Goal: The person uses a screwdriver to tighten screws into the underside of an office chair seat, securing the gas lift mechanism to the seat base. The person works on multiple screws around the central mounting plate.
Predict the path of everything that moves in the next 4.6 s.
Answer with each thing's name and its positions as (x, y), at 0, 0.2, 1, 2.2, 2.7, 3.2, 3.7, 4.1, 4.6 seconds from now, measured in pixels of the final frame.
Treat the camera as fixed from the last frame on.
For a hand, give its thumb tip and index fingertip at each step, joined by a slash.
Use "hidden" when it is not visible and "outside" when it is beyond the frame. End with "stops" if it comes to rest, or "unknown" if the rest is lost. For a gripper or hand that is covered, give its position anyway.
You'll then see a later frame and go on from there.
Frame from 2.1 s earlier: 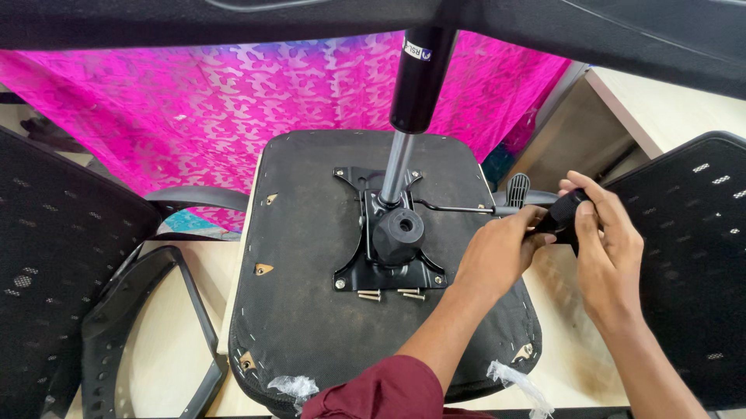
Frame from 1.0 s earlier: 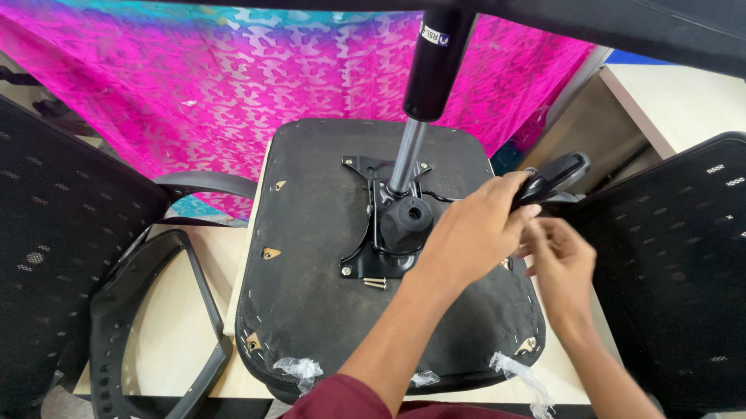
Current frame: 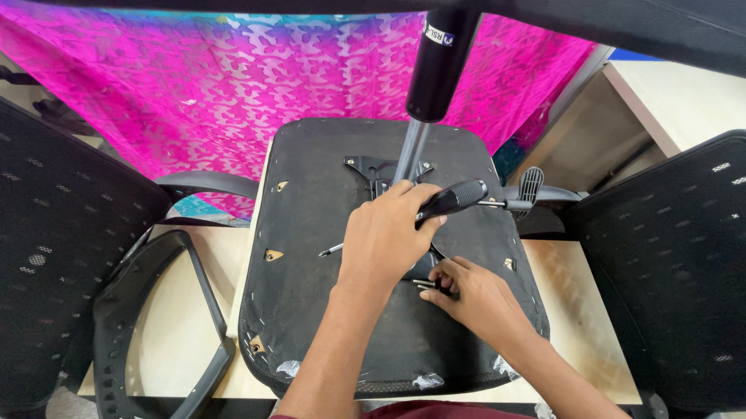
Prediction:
silver screw: (427, 287) (435, 288) (456, 253) hidden hidden hidden hidden hidden hidden
right hand: (425, 297)/(435, 279) (434, 296)/(439, 283) (457, 260)/(451, 254) (498, 196)/(499, 191) (495, 198)/(501, 191) (493, 202)/(500, 190) (491, 200)/(500, 188) (493, 196)/(503, 185) (489, 194)/(500, 185)

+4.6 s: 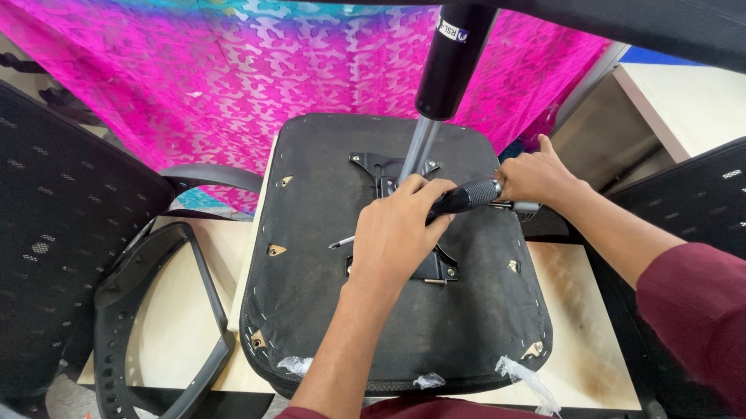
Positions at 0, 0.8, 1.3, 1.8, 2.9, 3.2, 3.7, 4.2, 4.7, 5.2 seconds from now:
black-handled screwdriver: (425, 209) (489, 151) (528, 161) (596, 143) (567, 154) (551, 146) stops
left hand: (452, 214)/(449, 188) (483, 164)/(496, 126) (520, 180)/(514, 149) (484, 228)/(487, 203) (488, 220)/(488, 205) stops
right hand: (495, 197)/(506, 188) (588, 105)/(538, 88) (599, 128)/(582, 130) (627, 121)/(650, 120) (584, 128)/(612, 114) (578, 108)/(578, 87) (578, 103)/(575, 90) (575, 106)/(584, 92) (590, 110)/(598, 86) (572, 114)/(584, 96)

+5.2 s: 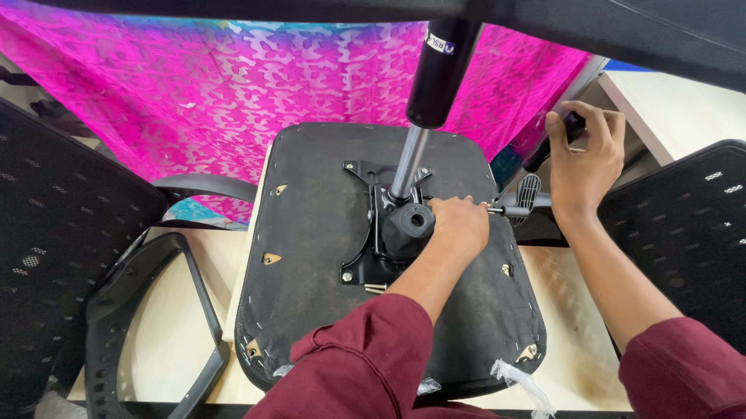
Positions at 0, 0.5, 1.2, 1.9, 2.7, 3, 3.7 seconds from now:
right hand: (555, 119)/(565, 102) (565, 111)/(566, 87) (557, 115)/(563, 102) (551, 111)/(556, 98) (554, 113)/(563, 86) (559, 110)/(565, 87) (556, 121)/(560, 103)

